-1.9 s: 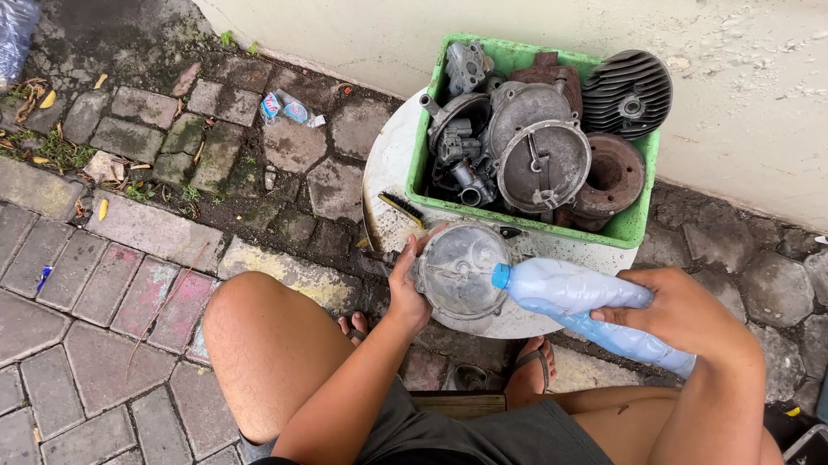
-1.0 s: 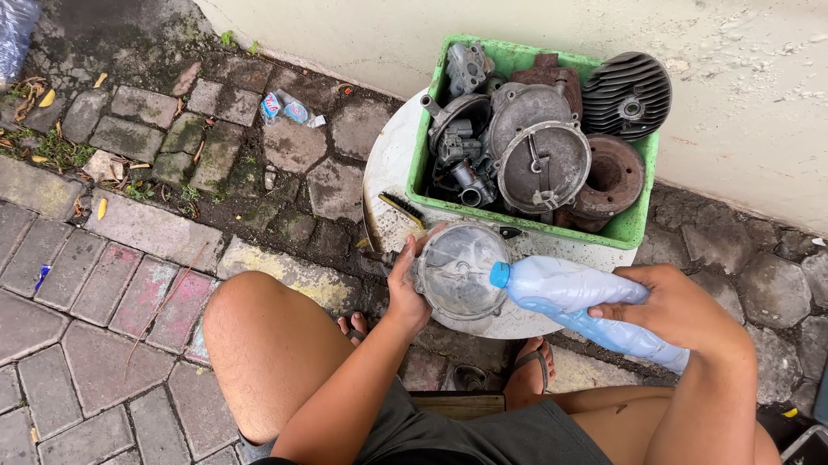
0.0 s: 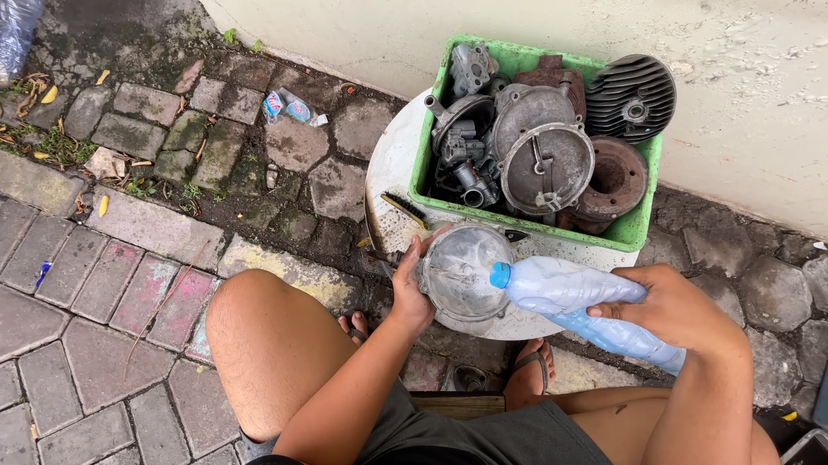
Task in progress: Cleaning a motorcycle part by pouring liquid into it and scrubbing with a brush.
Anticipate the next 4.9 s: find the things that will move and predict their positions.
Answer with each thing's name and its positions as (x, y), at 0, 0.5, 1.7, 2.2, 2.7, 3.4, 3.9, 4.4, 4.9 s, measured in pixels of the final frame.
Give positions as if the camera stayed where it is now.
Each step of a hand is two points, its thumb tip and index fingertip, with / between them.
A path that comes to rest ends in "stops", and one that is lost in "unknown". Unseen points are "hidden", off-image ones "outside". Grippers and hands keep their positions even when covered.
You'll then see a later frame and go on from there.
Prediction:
round metal engine cover: (467, 271) (464, 269) (463, 268) (463, 269) (482, 264) (504, 288) (492, 299) (496, 314) (494, 328)
plastic bottle with blue cap: (587, 306) (587, 306) (585, 309) (586, 311) (641, 313) (652, 288) (661, 299) (677, 295) (677, 295)
left hand: (413, 240)/(449, 228) (409, 239)/(445, 226) (408, 240)/(442, 225) (408, 241)/(443, 227) (422, 244)/(428, 224) (452, 250)/(480, 243) (438, 264)/(465, 254) (437, 291)/(458, 277) (440, 297)/(464, 285)
right hand: (590, 314)/(593, 304) (590, 313)/(594, 308) (587, 317)/(589, 305) (587, 318)/(602, 322) (642, 327)/(651, 303) (631, 285)/(647, 290) (635, 303)/(683, 315) (538, 329)/(555, 294) (585, 299)/(547, 248)

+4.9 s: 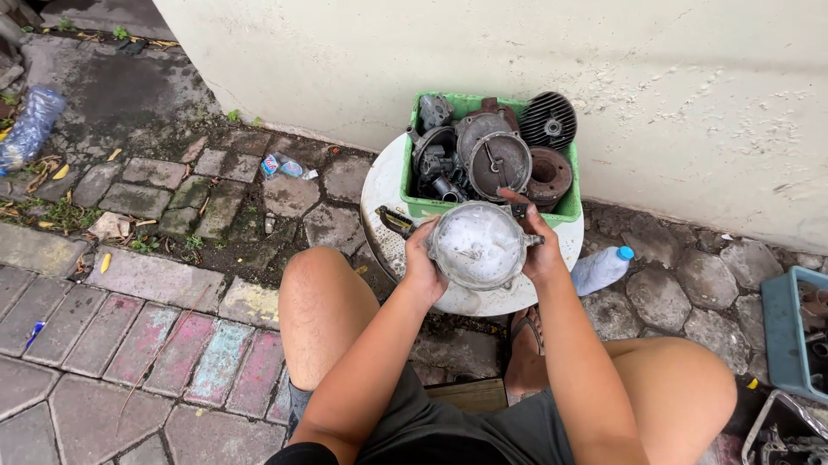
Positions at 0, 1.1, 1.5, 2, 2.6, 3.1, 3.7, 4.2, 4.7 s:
round metal engine cover: (477, 245) (497, 200) (498, 202) (499, 200) (499, 209) (498, 216) (463, 180) (464, 183) (506, 219)
paintbrush with black-tipped handle: hidden (548, 218) (540, 196) (538, 199) (536, 220) (532, 215) (492, 198) (492, 203) (547, 232)
left hand: (437, 223)/(452, 219) (457, 184)/(467, 183) (461, 187)/(470, 187) (468, 185)/(476, 183) (467, 192)/(475, 188) (463, 200)/(469, 196) (432, 174)/(440, 171) (436, 179)/(444, 177) (479, 201)/(488, 200)
right hand: (533, 204)/(505, 186) (539, 175)/(538, 183) (538, 160)/(534, 166) (530, 165)/(530, 169) (529, 177)/(533, 186) (527, 178)/(528, 183) (496, 169)/(491, 170) (493, 171)/(490, 174) (545, 206)/(539, 204)

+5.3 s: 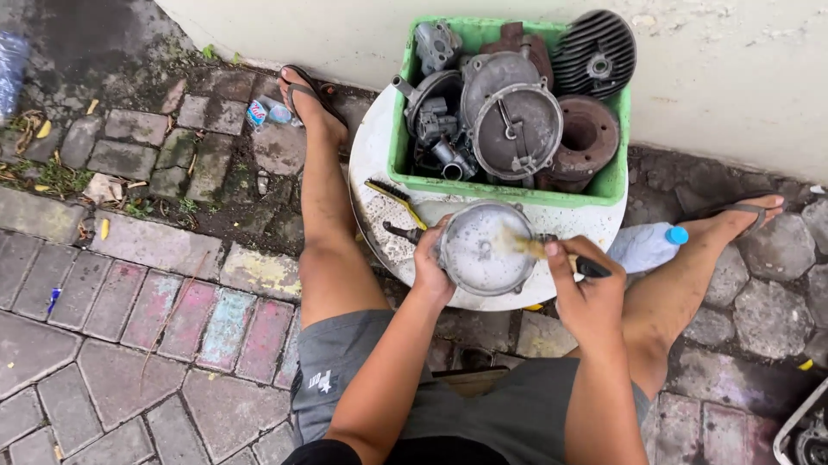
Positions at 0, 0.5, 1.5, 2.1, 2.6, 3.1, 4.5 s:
round metal engine cover: (488, 248) (482, 261) (490, 274) (490, 274) (490, 263) (516, 292) (509, 261)
paintbrush with black-tipped handle: (550, 252) (546, 281) (541, 285) (528, 305) (552, 294) (592, 300) (559, 294)
left hand: (446, 230)/(462, 214) (439, 254)/(455, 237) (443, 254)/(467, 242) (451, 256)/(472, 244) (444, 244)/(464, 238) (453, 257)/(496, 259) (448, 236)/(486, 230)
right hand: (553, 245)/(544, 255) (543, 277)/(539, 289) (532, 288)/(531, 285) (530, 304)/(516, 304) (555, 289)/(542, 284) (598, 294)/(581, 292) (559, 288)/(546, 286)

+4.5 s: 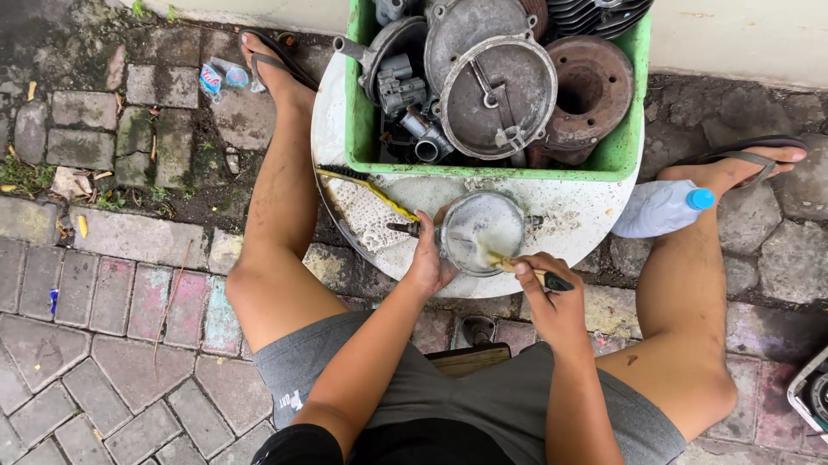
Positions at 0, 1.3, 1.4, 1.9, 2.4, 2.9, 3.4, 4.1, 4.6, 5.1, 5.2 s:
paintbrush with black-tipped handle: (524, 269) (535, 274) (542, 258) (540, 256) (536, 278) (526, 281) (526, 261) (540, 276) (531, 286) (523, 270) (528, 260)
left hand: (414, 215)/(457, 203) (416, 228)/(450, 218) (418, 220)/(459, 209) (418, 221)/(457, 212) (419, 223)/(459, 212) (422, 222)/(464, 210) (421, 219)/(461, 208) (419, 221)/(461, 211) (422, 221)/(467, 205) (420, 224)/(463, 211) (416, 222)/(458, 208)
right hand: (523, 262)/(511, 261) (532, 268)/(523, 262) (535, 261)/(533, 251) (536, 257)/(527, 247) (536, 268)/(525, 270) (520, 275)/(510, 275) (518, 259)/(512, 248) (534, 267)/(525, 268) (521, 276)/(516, 287) (520, 266)/(509, 262) (520, 259)/(514, 250)

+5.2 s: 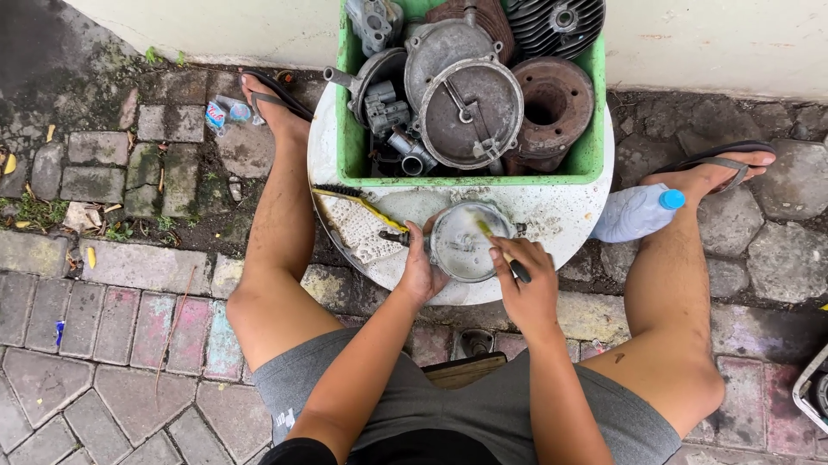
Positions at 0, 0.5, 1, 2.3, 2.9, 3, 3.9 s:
paintbrush with black-tipped handle: (502, 251) (518, 258) (511, 263) (486, 246) (493, 248) (513, 243) (499, 257)
right hand: (494, 250)/(489, 242) (514, 254)/(506, 253) (502, 256)/(500, 260) (481, 242)/(474, 236) (488, 248)/(480, 242) (502, 241)/(500, 233) (493, 252)/(486, 248)

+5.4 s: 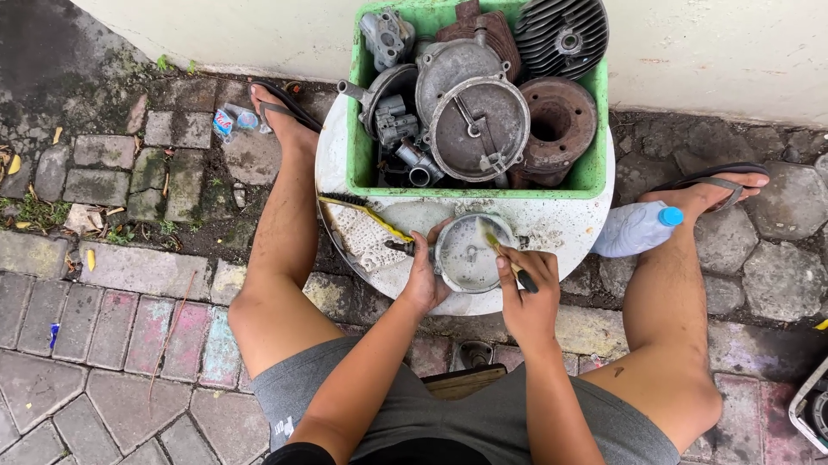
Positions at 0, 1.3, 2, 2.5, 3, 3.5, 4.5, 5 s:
paintbrush with black-tipped handle: (508, 258) (509, 269) (493, 269) (504, 277) (519, 283) (518, 262) (505, 274) (503, 267)
right hand: (504, 258)/(499, 250) (506, 268)/(500, 265) (487, 267)/(478, 261) (501, 271)/(492, 273) (508, 272)/(503, 280) (513, 260)/(510, 248) (503, 270)/(500, 268) (506, 264)/(497, 255)

